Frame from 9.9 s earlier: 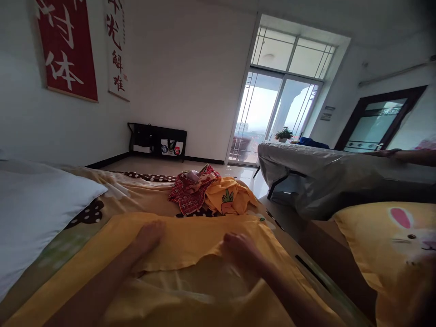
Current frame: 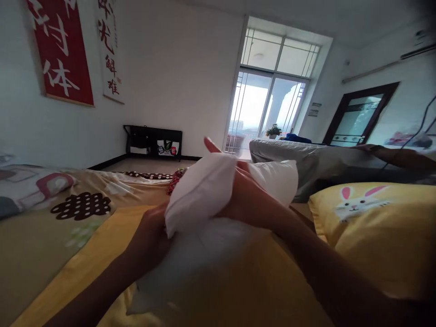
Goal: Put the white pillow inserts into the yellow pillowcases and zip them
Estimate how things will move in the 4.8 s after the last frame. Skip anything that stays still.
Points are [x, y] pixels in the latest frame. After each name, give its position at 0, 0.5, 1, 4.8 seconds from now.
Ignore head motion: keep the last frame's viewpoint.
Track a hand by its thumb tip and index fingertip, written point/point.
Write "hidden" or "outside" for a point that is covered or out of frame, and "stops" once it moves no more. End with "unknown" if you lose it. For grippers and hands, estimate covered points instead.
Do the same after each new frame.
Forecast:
white pillow insert: [215, 223] [226, 217] [229, 210] [209, 229]
yellow pillowcase: [228, 286] [190, 303] [179, 302] [136, 284]
left hand: [176, 220]/[177, 226] [172, 249]/[171, 238] [185, 229]/[180, 220] [157, 220]/[162, 225]
right hand: [203, 207]/[203, 162] [207, 184]/[205, 173] [182, 247]/[186, 216] [165, 238]/[166, 237]

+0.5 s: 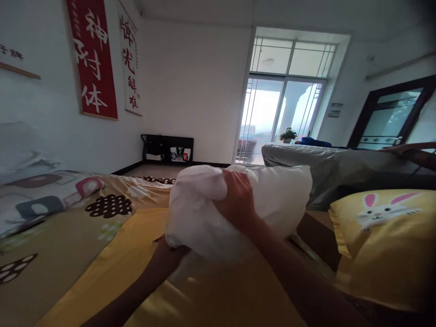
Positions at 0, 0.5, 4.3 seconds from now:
white pillow insert: [235, 213] [239, 211] [221, 230]
yellow pillowcase: [204, 292] [195, 288] [156, 277]
left hand: [187, 245]/[186, 236] [199, 227]/[194, 220] [173, 221]/[177, 226]
right hand: [218, 187]/[216, 178] [196, 245]/[199, 216] [180, 237]/[180, 237]

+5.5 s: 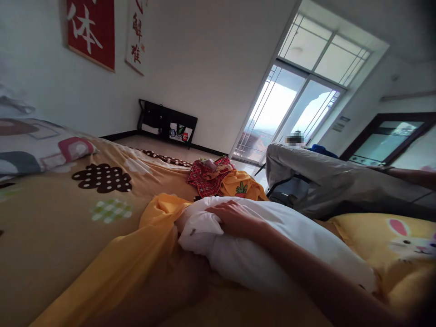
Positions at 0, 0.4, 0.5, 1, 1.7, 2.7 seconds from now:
white pillow insert: [276, 243] [274, 244] [277, 247] [278, 248] [307, 248] [334, 268]
yellow pillowcase: hidden [162, 270] [166, 280] [166, 270] [173, 277] [222, 309]
right hand: [216, 223]/[209, 216] [210, 222]/[205, 219] [202, 235]/[200, 233] [237, 292]/[218, 258] [230, 248]/[217, 243] [262, 276]/[247, 263]

